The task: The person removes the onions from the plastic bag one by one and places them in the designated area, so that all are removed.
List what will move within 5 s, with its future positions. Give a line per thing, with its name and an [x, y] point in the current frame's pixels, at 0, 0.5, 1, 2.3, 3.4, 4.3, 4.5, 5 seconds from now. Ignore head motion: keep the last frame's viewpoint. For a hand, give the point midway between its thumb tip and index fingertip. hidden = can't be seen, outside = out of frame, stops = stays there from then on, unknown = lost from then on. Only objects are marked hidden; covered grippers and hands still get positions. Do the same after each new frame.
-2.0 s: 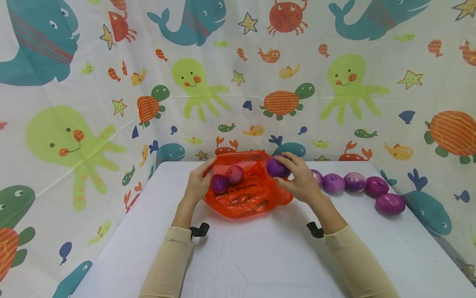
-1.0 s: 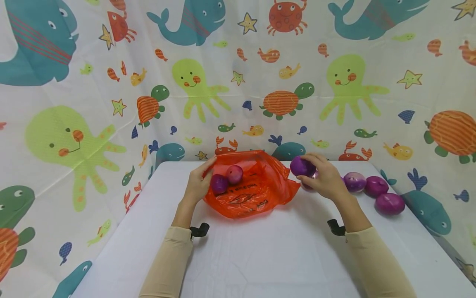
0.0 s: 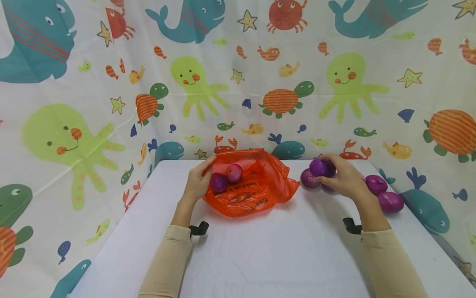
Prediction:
dark purple onion: [321, 168] [331, 171] [339, 173] [356, 181] [359, 194] [361, 197] stops
right hand: [315, 170] [325, 171] [332, 172] [348, 184] [352, 194] [355, 198] [354, 197] [343, 185]

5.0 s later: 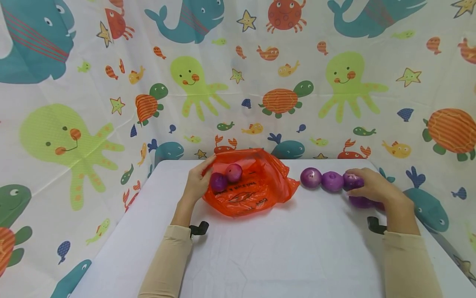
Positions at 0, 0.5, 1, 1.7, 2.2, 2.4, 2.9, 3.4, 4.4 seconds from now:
right hand: [342, 184] [317, 171] [300, 167] [282, 170] [266, 174] [259, 175] [242, 181] [234, 182] [230, 176]

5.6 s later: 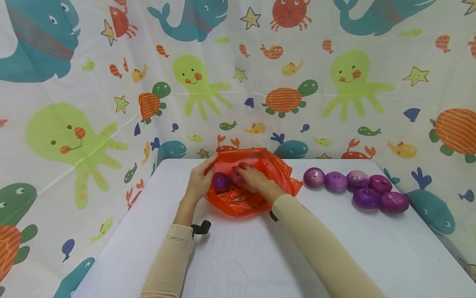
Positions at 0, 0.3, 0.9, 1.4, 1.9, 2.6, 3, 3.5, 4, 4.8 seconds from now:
pale purple onion: [238, 175] [242, 177] [246, 177] [248, 174] [254, 174] [260, 175] [264, 172] [278, 165] [295, 161] [309, 167]
right hand: [231, 178] [233, 180] [236, 179] [239, 175] [245, 175] [252, 177] [256, 174] [271, 167] [289, 162] [303, 166]

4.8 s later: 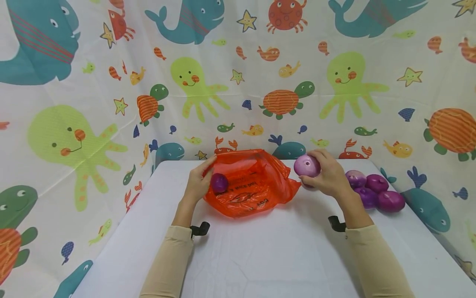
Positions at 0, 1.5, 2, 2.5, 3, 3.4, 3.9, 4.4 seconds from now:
pale purple onion: [306, 167] [329, 174] [334, 181] [337, 187] [339, 192] [338, 194] stops
right hand: [300, 166] [323, 173] [328, 181] [330, 187] [332, 193] [332, 195] stops

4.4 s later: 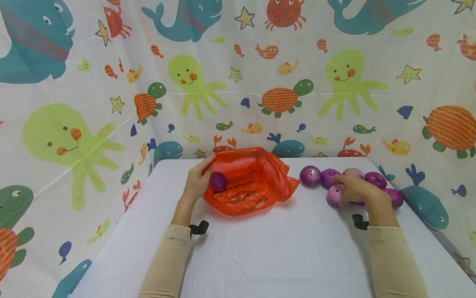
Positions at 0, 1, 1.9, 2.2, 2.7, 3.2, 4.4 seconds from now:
right hand: [331, 195] [320, 185] [284, 167] [273, 169] [254, 174] [234, 176] [214, 180]

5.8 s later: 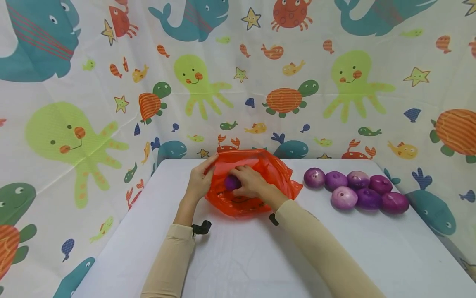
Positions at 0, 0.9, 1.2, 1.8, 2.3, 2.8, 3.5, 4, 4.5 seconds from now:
dark purple onion: [233, 182] [258, 182] [264, 178] [279, 169] [293, 165] [306, 165] [317, 177] [318, 184] [319, 190]
right hand: [225, 184] [250, 184] [256, 181] [271, 171] [286, 166] [301, 166] [312, 177] [311, 186] [311, 191]

